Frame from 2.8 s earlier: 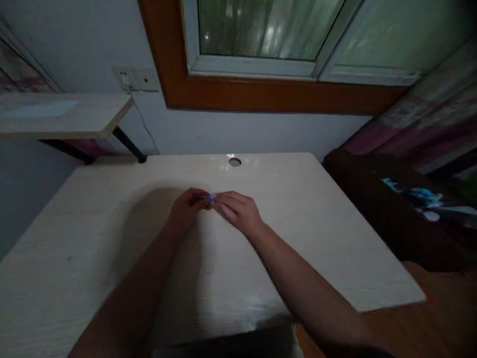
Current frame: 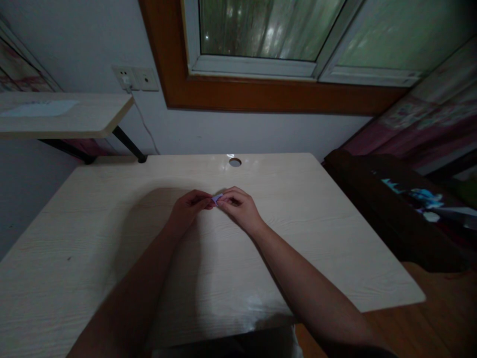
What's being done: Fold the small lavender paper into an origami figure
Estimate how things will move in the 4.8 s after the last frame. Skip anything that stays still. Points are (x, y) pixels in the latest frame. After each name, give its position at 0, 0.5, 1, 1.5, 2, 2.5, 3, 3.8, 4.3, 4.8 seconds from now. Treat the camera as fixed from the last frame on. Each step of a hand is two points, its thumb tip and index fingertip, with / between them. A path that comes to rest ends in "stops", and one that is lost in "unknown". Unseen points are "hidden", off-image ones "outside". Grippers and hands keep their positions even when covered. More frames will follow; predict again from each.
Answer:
small lavender origami paper: (216, 199) (217, 199) (216, 199) (216, 199) (215, 198) (214, 199) (216, 200) (215, 199) (216, 203) (215, 218)
left hand: (211, 199)/(210, 198) (212, 201)/(212, 200) (211, 200)/(211, 199) (212, 201)/(211, 201) (212, 199)/(210, 200) (210, 196)/(209, 194) (214, 203)/(211, 199) (214, 202)/(214, 200) (215, 206)/(214, 200) (212, 218)/(211, 214)
right hand: (219, 202)/(219, 202) (216, 204)/(218, 204) (217, 203)/(217, 203) (218, 202)/(217, 203) (218, 203)/(215, 202) (218, 203)/(215, 203) (221, 199)/(222, 195) (220, 198)/(221, 194) (223, 205)/(221, 195) (221, 220)/(223, 211)

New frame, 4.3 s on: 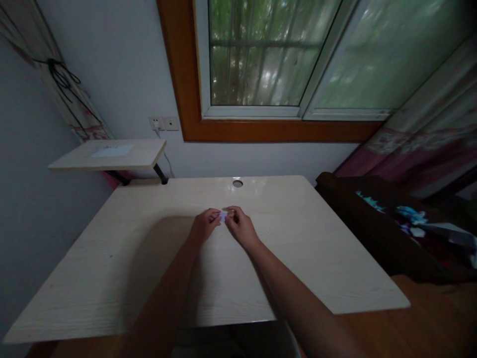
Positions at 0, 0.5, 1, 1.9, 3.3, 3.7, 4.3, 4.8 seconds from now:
small lavender origami paper: (223, 216) (222, 227) (222, 228) (224, 227) (224, 208) stops
left hand: (222, 218)/(221, 214) (220, 227)/(219, 225) (220, 226)/(220, 226) (218, 227)/(219, 225) (220, 209)/(221, 213) (219, 209)/(221, 214) (220, 212)/(221, 216) (221, 215)/(222, 218)
right hand: (228, 217)/(226, 209) (227, 229)/(228, 222) (227, 229)/(226, 227) (229, 230)/(228, 227) (229, 210)/(228, 208) (229, 211)/(229, 210) (228, 212)/(226, 211) (224, 215)/(225, 210)

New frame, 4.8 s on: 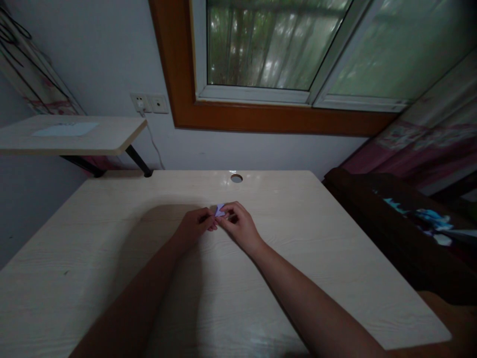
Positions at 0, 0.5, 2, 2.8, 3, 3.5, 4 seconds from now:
left hand: (215, 219)/(216, 222) (216, 220)/(216, 224) (216, 218)/(218, 208) (213, 221)/(221, 215) (213, 220)/(219, 215) (212, 216)/(214, 210) (213, 217)/(215, 210)
right hand: (219, 218)/(220, 212) (219, 217)/(220, 214) (220, 219)/(221, 218) (219, 223)/(220, 224) (219, 222)/(220, 223) (217, 221)/(219, 212) (220, 219)/(219, 213)

